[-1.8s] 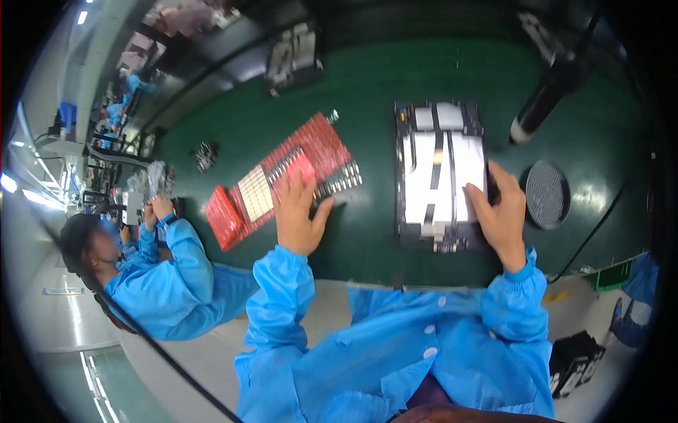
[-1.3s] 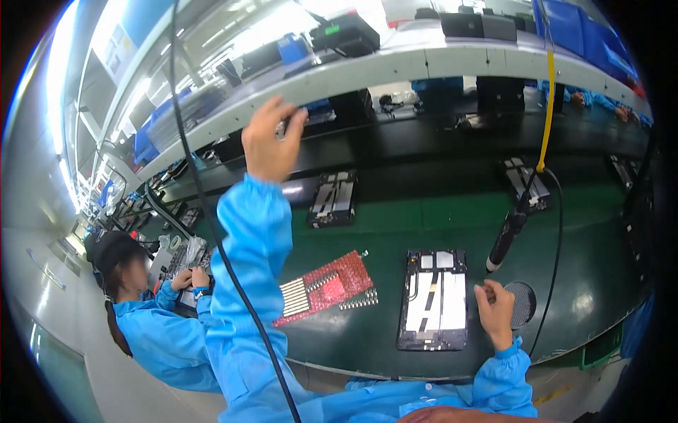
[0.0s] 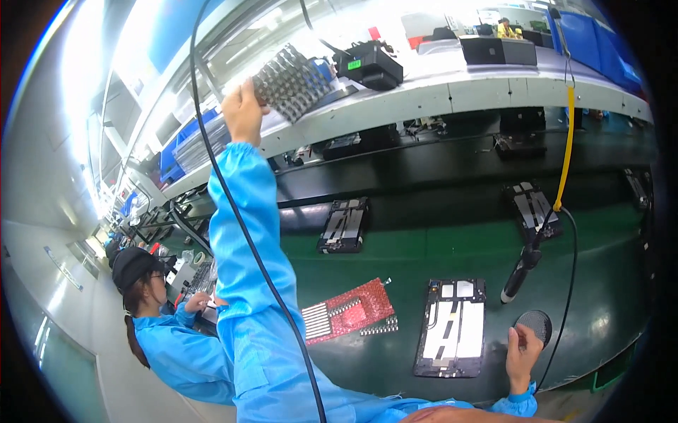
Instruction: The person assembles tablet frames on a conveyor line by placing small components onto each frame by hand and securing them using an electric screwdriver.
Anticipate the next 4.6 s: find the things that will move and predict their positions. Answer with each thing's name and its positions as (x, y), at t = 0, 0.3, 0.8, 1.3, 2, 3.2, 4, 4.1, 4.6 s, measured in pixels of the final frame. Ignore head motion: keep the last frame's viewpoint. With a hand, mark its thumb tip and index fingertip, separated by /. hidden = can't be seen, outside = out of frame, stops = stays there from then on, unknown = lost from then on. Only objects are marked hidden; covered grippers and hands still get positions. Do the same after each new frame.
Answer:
panel of small circuit boards: (290, 82) (368, 178) (443, 252) (448, 255) (451, 272) (440, 275) (439, 283) stops
left hand: (244, 77)/(257, 84) (332, 134)/(341, 145) (436, 244)/(443, 241) (434, 242)/(439, 241) (454, 268)/(453, 272) (438, 276)/(440, 270) (443, 279)/(444, 282) stops
right hand: (513, 332)/(517, 328) (489, 282)/(488, 275) (455, 266)/(454, 265) (471, 252)/(467, 251) (458, 258)/(462, 255) (449, 259)/(448, 258) (444, 266)/(446, 264) (443, 265)/(444, 264) (447, 268)/(449, 265)

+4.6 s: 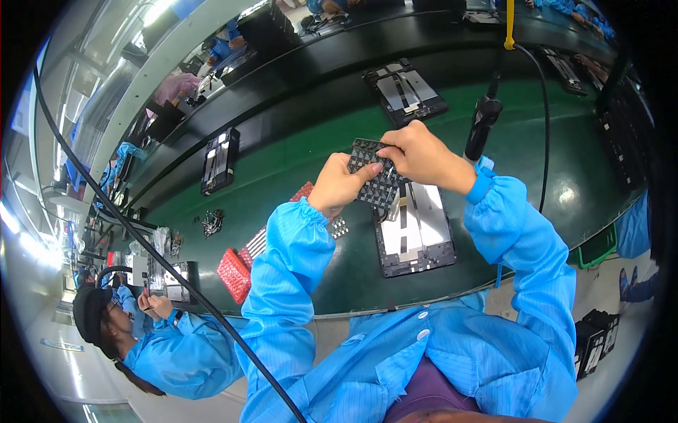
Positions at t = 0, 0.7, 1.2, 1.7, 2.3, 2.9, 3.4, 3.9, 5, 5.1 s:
black electric screwdriver: (482, 125) (482, 125) (482, 125) (482, 125) (482, 125) (482, 125) (482, 125) (482, 122) (486, 145) (487, 145)
panel of small circuit boards: (377, 172) (345, 141) (336, 146) (298, 160) (264, 193) (288, 175) (260, 105) (124, 46) (339, 185) (338, 185)
narrow circuit board panel section: hidden hidden (374, 87) outside hidden hidden hidden hidden hidden hidden
left hand: (381, 169)/(382, 166) (370, 159)/(373, 148) (364, 154)/(367, 151) (319, 172)/(320, 167) (261, 200)/(266, 191) (294, 180)/(301, 172) (243, 119)/(211, 79) (94, 78)/(94, 69) (324, 181)/(316, 174) (324, 181)/(316, 174)
right hand: (382, 150)/(384, 146) (377, 135)/(390, 141) (386, 105)/(392, 108) outside outside (335, 188)/(335, 160) (417, 138)/(419, 112) (451, 113)/(468, 83) (462, 148)/(469, 138) (461, 147)/(468, 138)

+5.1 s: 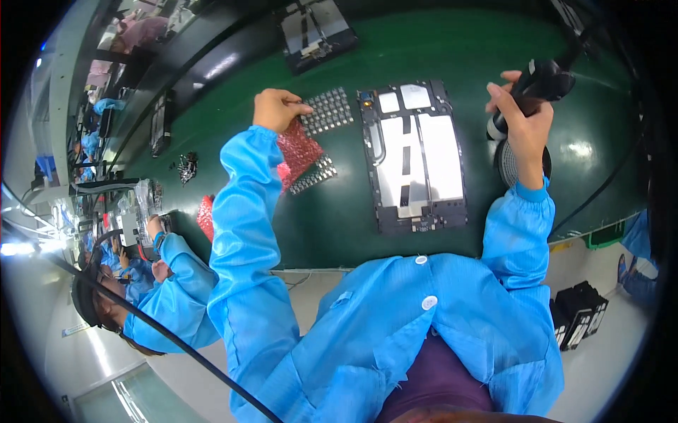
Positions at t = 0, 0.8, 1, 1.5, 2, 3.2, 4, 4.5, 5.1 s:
black electric screwdriver: (530, 95) (571, 116) (585, 139) (565, 106) (556, 103) (486, 146) (456, 120) (462, 142) (578, 116)
left hand: (307, 108)/(298, 100) (314, 136)/(311, 130) (369, 150)/(366, 142) (396, 142)/(391, 132) (368, 154)/(364, 140) (410, 183)/(406, 178) (418, 209)/(413, 193) (420, 211)/(413, 193) (412, 222)/(407, 193)
right hand: (491, 86)/(501, 75) (531, 106)/(544, 86) (557, 124)/(570, 112) (537, 89)/(548, 86) (526, 88)/(537, 87) (405, 179)/(416, 143) (383, 159)/(390, 130) (381, 179)/(391, 152) (546, 99)/(557, 92)

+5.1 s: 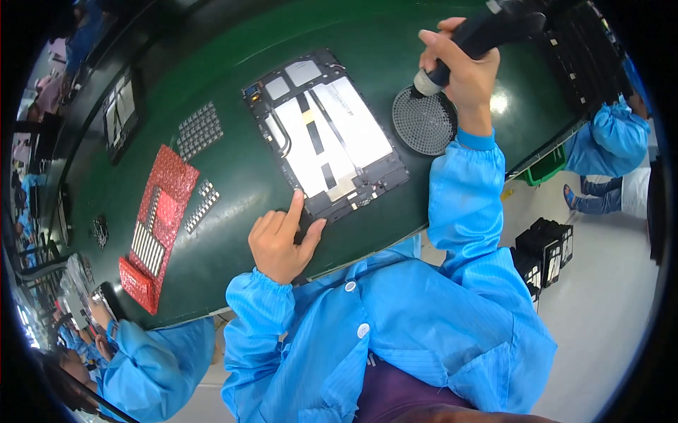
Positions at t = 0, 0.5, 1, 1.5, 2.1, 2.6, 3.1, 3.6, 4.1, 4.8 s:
black tablet frame with silver panels: (325, 137) (325, 137) (325, 137) (325, 137) (325, 137) (325, 137) (325, 137) (325, 137) (266, 97) (155, 55)
black tablet frame with silver panels: (120, 111) (120, 111) (120, 111) (120, 111) (120, 111) (120, 111) (120, 111) (120, 111) (120, 111) (102, 148)
black electric screwdriver: (474, 42) (449, 36) (448, 35) (346, 65) (314, 78) (317, 90) (320, 83) (324, 88) (419, 91) (403, 95)
left hand: (318, 223)/(301, 193) (316, 223)/(299, 193) (320, 231)/(308, 204) (333, 205)/(322, 181) (338, 205)/(325, 181) (313, 184)/(305, 172) (327, 195)/(307, 185) (343, 219)/(336, 210) (308, 150)/(306, 131) (101, 165)/(96, 173)
right hand: (428, 36)/(440, 26) (409, 29)/(422, 29) (402, 35)/(415, 26) (275, 121)/(278, 81) (259, 147)/(258, 110) (259, 149)/(261, 113) (261, 149)/(262, 111) (263, 160)/(264, 129) (363, 101)/(377, 66) (351, 116)/(375, 95)

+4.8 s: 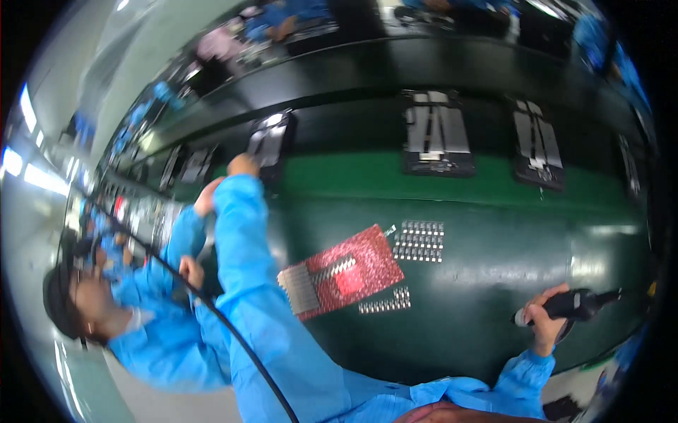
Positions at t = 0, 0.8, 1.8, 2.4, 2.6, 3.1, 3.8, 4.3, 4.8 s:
black tablet frame with silver panels: (271, 143) (292, 160) (508, 312) stops
black electric screwdriver: (565, 307) (563, 286) (606, 320) (619, 309) (628, 299) (620, 274) (615, 269) (623, 293) (616, 307)
left hand: (262, 157)/(251, 159) (259, 191)/(257, 182) (382, 285)/(380, 276) (406, 299)/(403, 288) (395, 296)/(391, 290) (488, 317)/(485, 320) (486, 311)/(488, 306) (481, 297)/(478, 292) (484, 292)/(482, 287)
right hand: (532, 304)/(549, 293) (526, 295)/(549, 259) (581, 311)/(598, 291) (597, 301)/(612, 279) (609, 291)/(621, 272) (604, 265)/(612, 257) (597, 260)/(605, 254) (612, 278)/(622, 268) (608, 292)/(620, 281)

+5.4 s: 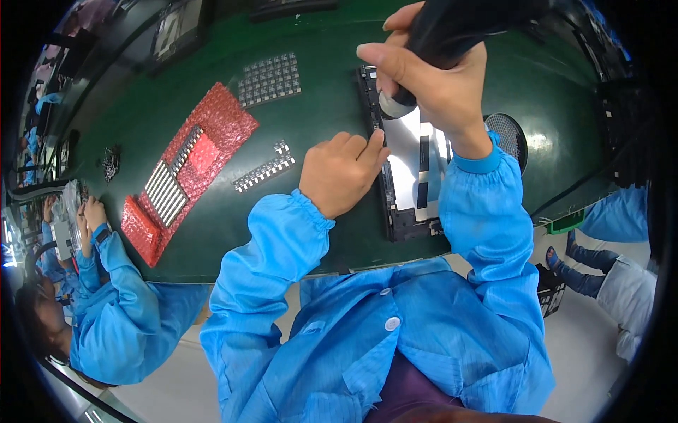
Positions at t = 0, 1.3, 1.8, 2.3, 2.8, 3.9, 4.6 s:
black tablet frame with silver panels: (415, 153) (415, 153) (415, 153) (415, 153) (415, 153) (415, 153) (408, 105)
black electric screwdriver: (450, 37) (585, 109) (570, 109) (572, 111) (589, 120) (486, 63) (571, 117)
left hand: (377, 153)/(378, 135) (371, 152)/(375, 136) (365, 153)/(371, 136) (361, 155)/(367, 135) (389, 196)/(390, 156) (404, 192)/(405, 161) (404, 191)/(414, 163)
right hand: (377, 66)/(402, 32) (549, 85)/(561, 77) (543, 87)/(554, 85) (547, 98)/(557, 98) (557, 89)/(570, 83) (396, 87)/(415, 58) (523, 96)/(545, 80)

